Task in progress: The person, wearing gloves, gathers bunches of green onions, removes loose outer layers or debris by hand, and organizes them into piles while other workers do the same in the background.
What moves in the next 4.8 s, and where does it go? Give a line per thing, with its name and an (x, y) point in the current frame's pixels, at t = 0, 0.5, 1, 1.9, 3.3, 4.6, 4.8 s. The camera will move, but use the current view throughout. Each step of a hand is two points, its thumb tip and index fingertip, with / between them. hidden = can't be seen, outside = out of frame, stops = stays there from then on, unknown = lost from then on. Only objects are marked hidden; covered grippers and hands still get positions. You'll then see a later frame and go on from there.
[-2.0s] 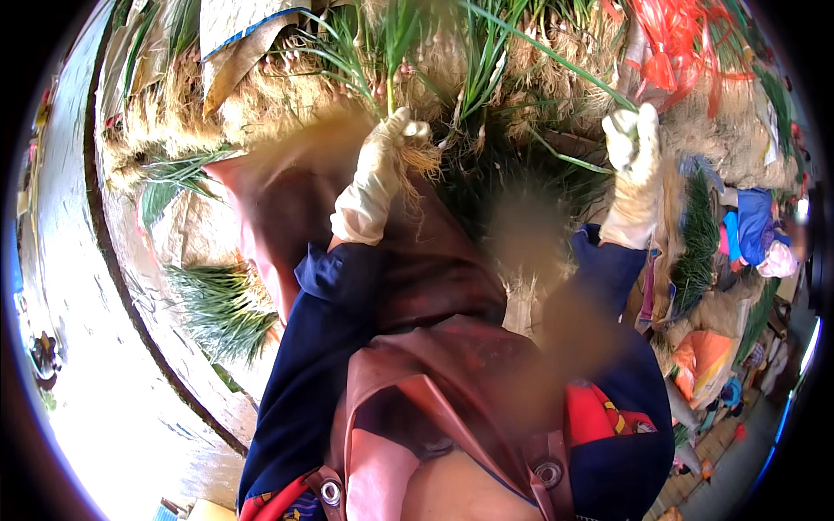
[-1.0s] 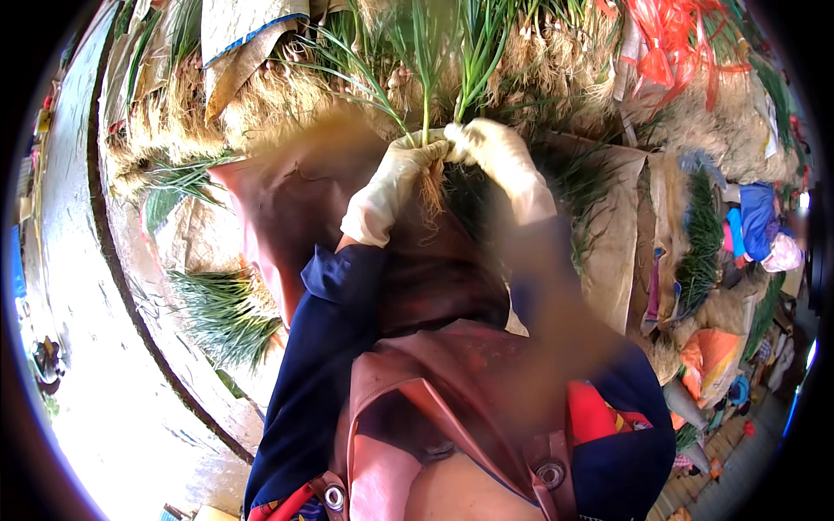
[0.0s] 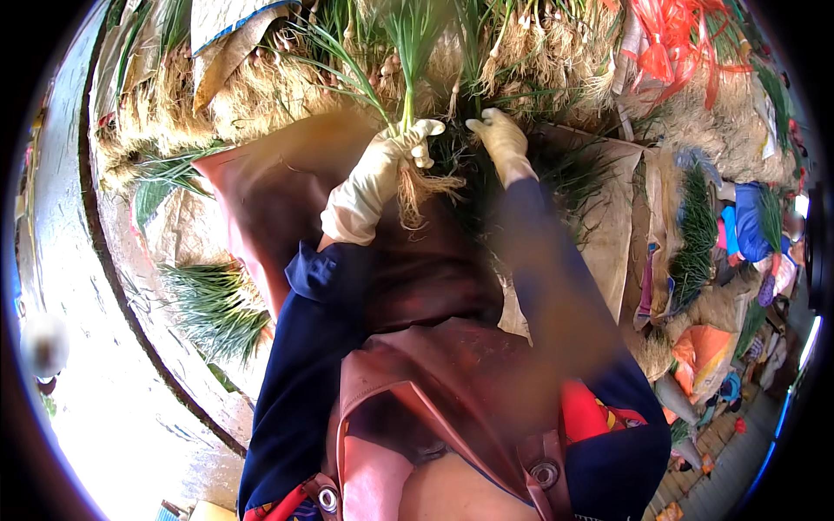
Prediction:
bunch of green onions: (405, 115) (403, 116) (397, 111) (380, 104) (378, 78) (326, 96) (327, 96)
green onion: (474, 72) (438, 76) (422, 84) hidden hidden hidden hidden
green onion: hidden hidden hidden (481, 59) (466, 22) hidden hidden
left hand: (420, 124)/(437, 125) (428, 123)/(431, 122) (406, 125)/(432, 116) (376, 130)/(401, 115) (407, 92)/(407, 88) (350, 99)/(368, 85) (353, 99)/(372, 90)
right hand: (473, 123)/(485, 122) (432, 105)/(431, 112) (433, 74)/(422, 75) (468, 105)/(480, 110) (444, 47)/(443, 55) (488, 6)/(493, 8) outside

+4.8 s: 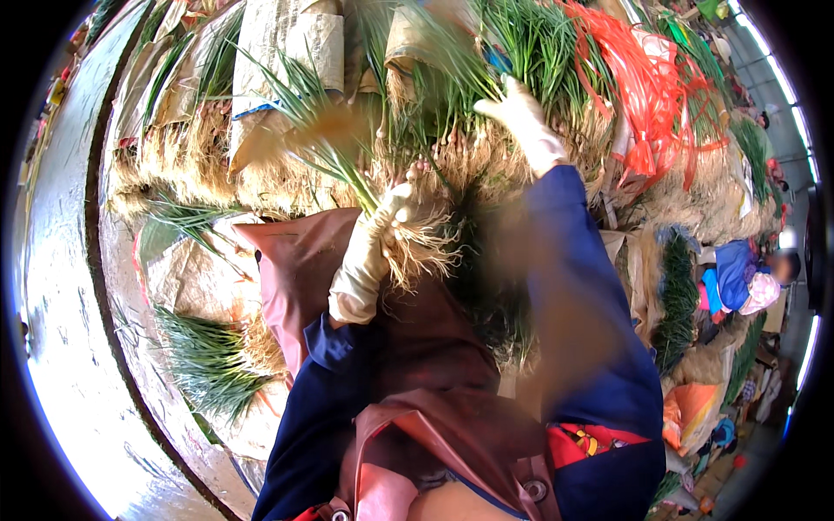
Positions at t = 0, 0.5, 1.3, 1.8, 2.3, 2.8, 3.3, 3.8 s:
bunch of green onions: (361, 193) (366, 187) (407, 185) (414, 192) (403, 194) (383, 188) (399, 190) (398, 195)
green onion: hidden hidden (530, 71) (442, 144) hidden hidden hidden hidden
green onion: hidden hidden hidden hidden hidden (501, 62) (423, 138) hidden
left hand: (386, 200)/(400, 192) (389, 198)/(401, 189) (440, 198)/(444, 185) (445, 203)/(445, 207) (425, 214)/(435, 198) (425, 193)/(423, 175) (421, 210)/(435, 199) (415, 215)/(426, 206)
right hand: (485, 105)/(503, 82) (534, 118)/(518, 106) (526, 92)/(534, 94) (445, 191)/(438, 190) (501, 237)/(510, 232) (499, 91)/(510, 101) (432, 164)/(430, 164) (497, 202)/(492, 190)

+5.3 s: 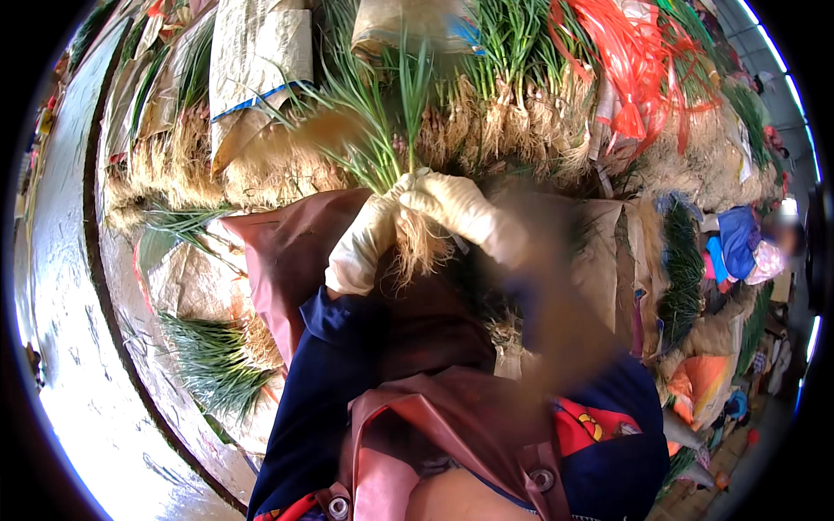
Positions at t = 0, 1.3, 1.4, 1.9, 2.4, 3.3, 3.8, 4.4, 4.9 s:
bunch of green onions: (388, 172) (380, 168) (380, 169) (384, 169) (372, 175) (403, 177) (407, 183) (395, 182) (402, 182)
green onion: hidden hidden hidden hidden (503, 87) (470, 121) (466, 140) (461, 129) (471, 137)
left hand: (406, 182)/(421, 183) (409, 179)/(414, 173) (409, 180)/(415, 175) (413, 181)/(419, 174) (398, 179)/(408, 169) (436, 192)/(446, 184) (438, 204)/(440, 195) (427, 196)/(433, 189) (431, 196)/(437, 183)
right hand: (404, 200)/(405, 190) (538, 94)/(528, 81) (561, 79)/(550, 61) (542, 58)/(532, 58) (525, 197)/(520, 195) (454, 136)/(450, 141) (500, 135)/(495, 135) (445, 159)/(447, 168) (515, 195)/(509, 179)

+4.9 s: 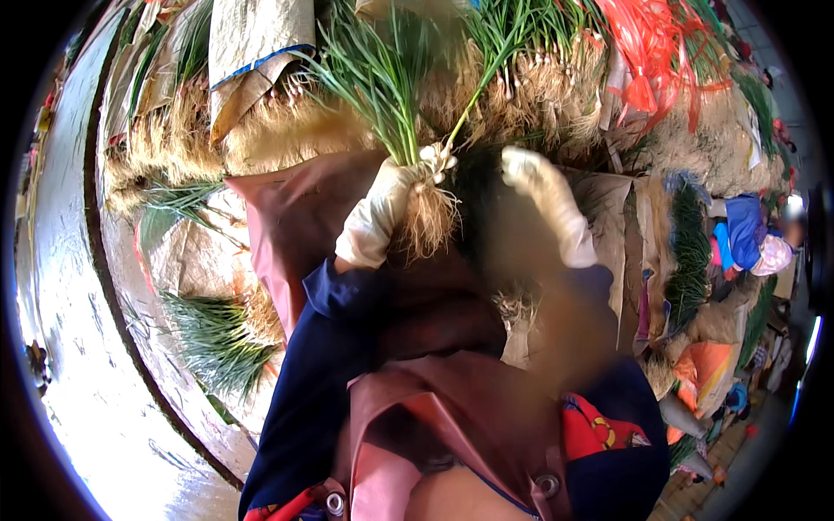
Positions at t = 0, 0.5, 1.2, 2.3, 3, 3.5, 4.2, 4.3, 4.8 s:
bunch of green onions: (404, 146) (393, 143) (385, 139) (377, 136) (382, 140) (404, 144) stops
green onion: (474, 99) (471, 96) (407, 97) hidden hidden hidden hidden hidden hidden
green onion: hidden hidden hidden hidden (497, 79) (434, 104) (426, 98) (436, 99) (443, 110)
left hand: (434, 159)/(440, 146) (419, 154)/(428, 139) (409, 147)/(419, 130) (399, 140)/(411, 132) (411, 147)/(417, 137) (439, 157)/(438, 155) (438, 162)/(439, 144) (435, 158)/(439, 141) (412, 138)/(437, 136)
right hand: (520, 157)/(514, 142) (548, 27)/(535, 47) (560, 205)/(577, 191) (476, 184)/(475, 183) (498, 127)/(507, 125) (492, 125)/(497, 123) (436, 107)/(434, 116) (436, 111)/(434, 117) (523, 241)/(526, 229)

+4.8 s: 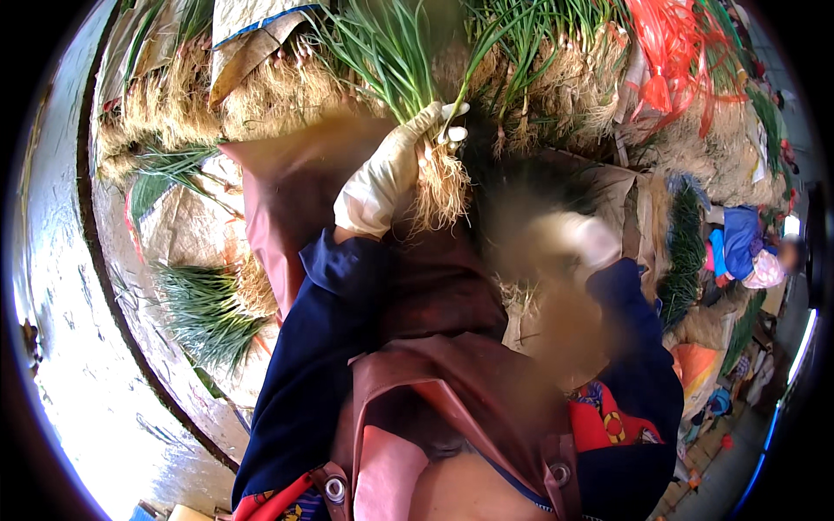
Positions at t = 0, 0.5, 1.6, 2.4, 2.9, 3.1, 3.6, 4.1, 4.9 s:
bunch of green onions: (417, 107) (415, 112) (417, 116) (396, 115) (411, 121) (403, 122) (385, 111) (393, 107) (412, 117)
green onion: hidden hidden (536, 125) (495, 110) (481, 75) (462, 67) hidden hidden hidden
green onion: hidden hidden hidden hidden hidden hidden (449, 61) (454, 66) (461, 73)
left hand: (430, 106)/(456, 107) (435, 127)/(447, 124) (449, 140)/(455, 139) (427, 131)/(445, 115) (434, 135)/(443, 127) (439, 139)/(451, 131) (407, 126)/(417, 121) (423, 116)/(429, 103) (448, 129)/(449, 120)
right hand: (534, 225)/(536, 213) (452, 151)/(452, 148) (483, 189)/(474, 195) (497, 114)/(500, 102) (547, 59)/(555, 61) (543, 159)/(547, 144) (438, 131)/(444, 131) (474, 191)/(476, 189) (467, 137)/(472, 132)

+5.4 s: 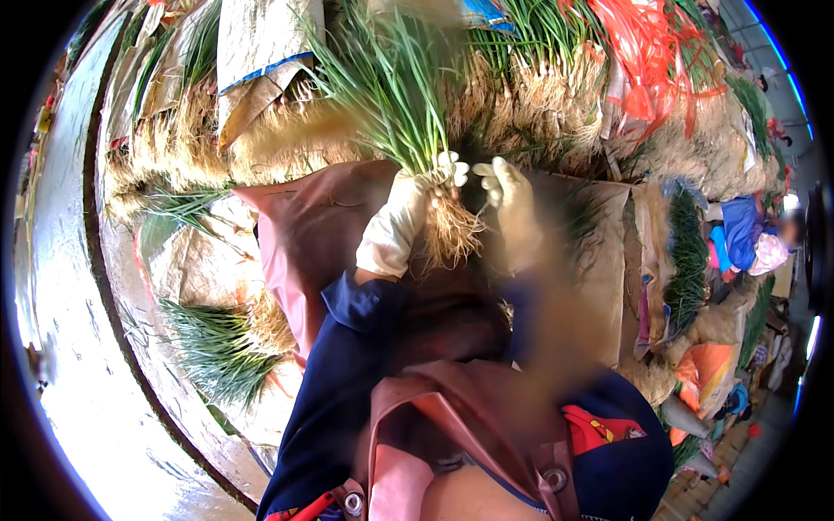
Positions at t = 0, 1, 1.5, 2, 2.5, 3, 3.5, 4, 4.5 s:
bunch of green onions: (421, 154) (400, 131) (424, 143) (435, 151) (439, 155) (432, 163) (421, 152) (437, 155) (438, 157)
green onion: hidden hidden (552, 50) (487, 104) hidden hidden hidden hidden hidden
green onion: hidden hidden hidden hidden hidden hidden (538, 58) (501, 110) (486, 115)
left hand: (451, 167)/(455, 162) (442, 140)/(450, 123) (449, 146)/(459, 139) (469, 163)/(475, 159) (465, 176)/(465, 173) (441, 193)/(454, 182) (445, 158)/(456, 149) (468, 168)/(478, 164) (458, 176)/(464, 168)
right hand: (497, 159)/(484, 168) (521, 156)/(516, 140) (546, 74)/(559, 76) (477, 135)/(468, 133) (462, 132)/(480, 145) (523, 154)/(524, 164) (527, 101)/(536, 104) (502, 135)/(492, 142) (486, 133)/(479, 122)

